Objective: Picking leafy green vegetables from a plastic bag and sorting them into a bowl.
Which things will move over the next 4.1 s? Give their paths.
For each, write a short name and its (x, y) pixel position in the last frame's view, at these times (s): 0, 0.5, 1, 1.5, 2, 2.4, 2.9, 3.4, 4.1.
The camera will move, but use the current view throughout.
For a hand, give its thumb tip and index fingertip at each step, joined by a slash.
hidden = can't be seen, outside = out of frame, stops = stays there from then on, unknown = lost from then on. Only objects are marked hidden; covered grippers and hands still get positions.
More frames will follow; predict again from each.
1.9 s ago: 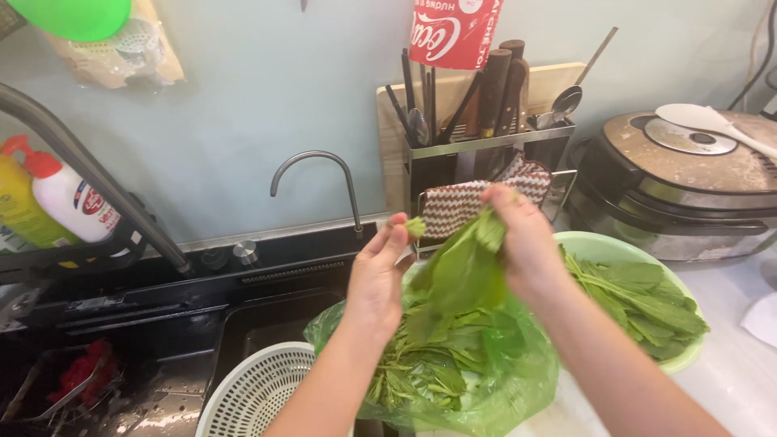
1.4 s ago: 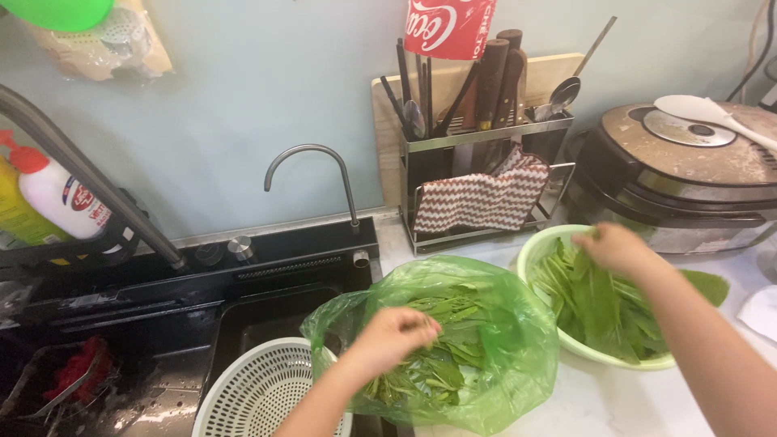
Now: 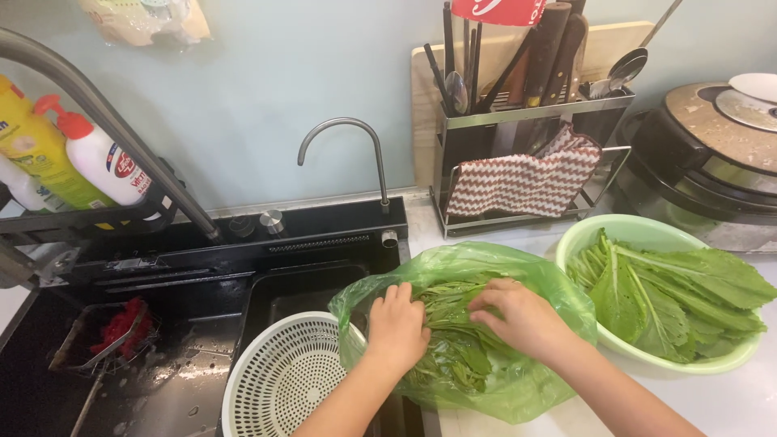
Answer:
small green leaf sprig: hidden (451, 288) (449, 294) (511, 288) hidden hidden hidden hidden hidden
long green leafy stalk: hidden hidden hidden hidden hidden hidden (473, 290) (493, 300) (502, 300)
left hand: (421, 331)/(416, 320) (418, 286)/(420, 289) (443, 294)/(443, 301) (454, 278)/(459, 283) (437, 331)/(434, 339) (425, 334)/(425, 331) (434, 263)/(435, 260) (456, 248)/(449, 262) (462, 240)/(459, 249)
right hand: (476, 317)/(476, 311) (485, 285)/(481, 287) (457, 298)/(461, 296) (501, 265)/(496, 270) (615, 255)/(645, 220) (462, 339)/(455, 322) (494, 330)/(492, 291) (465, 269)/(461, 262) (471, 254)/(470, 262)

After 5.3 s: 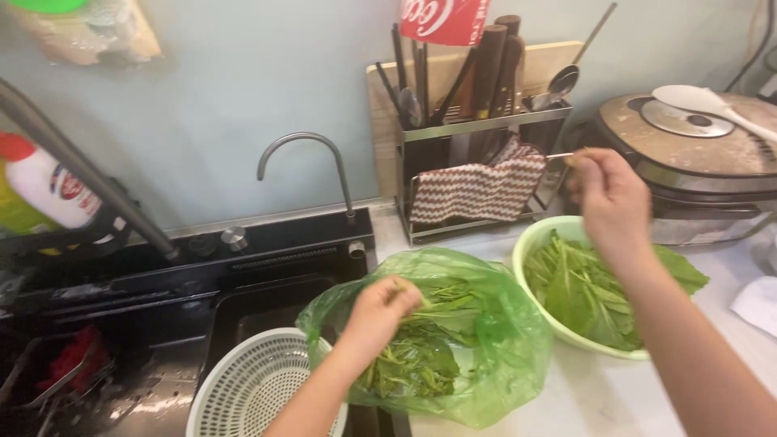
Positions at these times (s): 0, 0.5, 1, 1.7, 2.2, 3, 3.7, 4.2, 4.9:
long green leafy stalk: (589, 225) (592, 308) hidden hidden hidden hidden hidden hidden hidden
narrow green leaf with stem: hidden hidden (396, 303) (436, 318) (417, 295) (605, 296) hidden hidden hidden
green stalk with several leaves: hidden hidden hidden hidden hidden hidden (423, 294) (418, 318) (429, 320)
left hand: (416, 296)/(418, 300) (381, 323)/(385, 320) (377, 312)/(386, 309) (419, 253)/(418, 253) (393, 211)/(405, 217) (386, 317)/(386, 308) (410, 288)/(411, 282) (413, 235)/(409, 240) (400, 239)/(394, 243)
right hand: (582, 165)/(571, 160) (539, 233)/(538, 220) (408, 323)/(412, 318) (422, 269)/(412, 265) (418, 229)/(401, 234) (560, 270)/(580, 253) (429, 294)/(423, 282) (427, 252)/(419, 256) (412, 275)/(411, 271)

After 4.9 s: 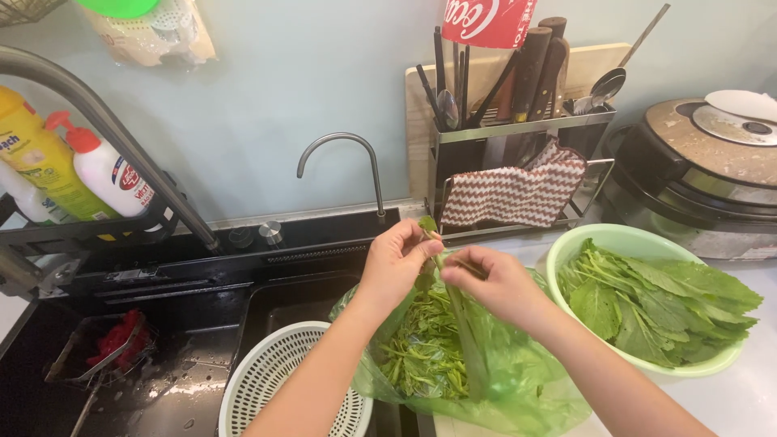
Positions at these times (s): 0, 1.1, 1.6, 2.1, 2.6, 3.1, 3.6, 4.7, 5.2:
green plastic bag: (467, 354) (467, 354) (467, 354) (467, 354) (465, 339) (468, 335) (470, 318) (463, 322) (463, 322)
green stalk with several leaves: (467, 322) (471, 301) (479, 300) (535, 216) (645, 305) (620, 295) stops
small green leaf sprig: hidden hidden hidden hidden hidden hidden hidden (462, 265) (609, 195)
left hand: (439, 240)/(432, 244) (429, 233)/(426, 233) (424, 234)/(422, 231) (429, 273)/(433, 276) (500, 372)/(514, 336) (448, 323)/(477, 308) (421, 293)/(427, 282) (457, 252)/(450, 259) (462, 306)/(467, 310)
right hand: (450, 276)/(448, 273) (463, 242)/(450, 245) (448, 252)/(444, 264) (608, 141)/(578, 153) (587, 279)/(614, 256) (494, 305)/(486, 305) (522, 329)/(514, 292) (469, 262)/(464, 274) (615, 171)/(601, 172)

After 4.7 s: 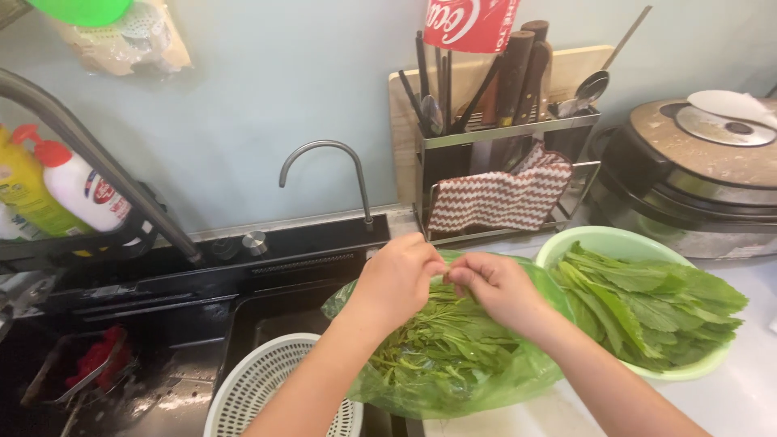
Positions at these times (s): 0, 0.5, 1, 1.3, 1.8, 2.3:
small green leaf sprig: (447, 277) (592, 202) hidden hidden hidden hidden
left hand: (440, 264)/(434, 271) (448, 318)/(453, 322) (406, 334)/(416, 306) (403, 319)/(411, 295) (437, 312)/(438, 285) (433, 290)/(430, 288)
right hand: (454, 273)/(449, 285) (598, 178)/(584, 179) (575, 242)/(570, 234) (454, 342)/(449, 325) (478, 305)/(471, 300) (453, 294)/(450, 303)

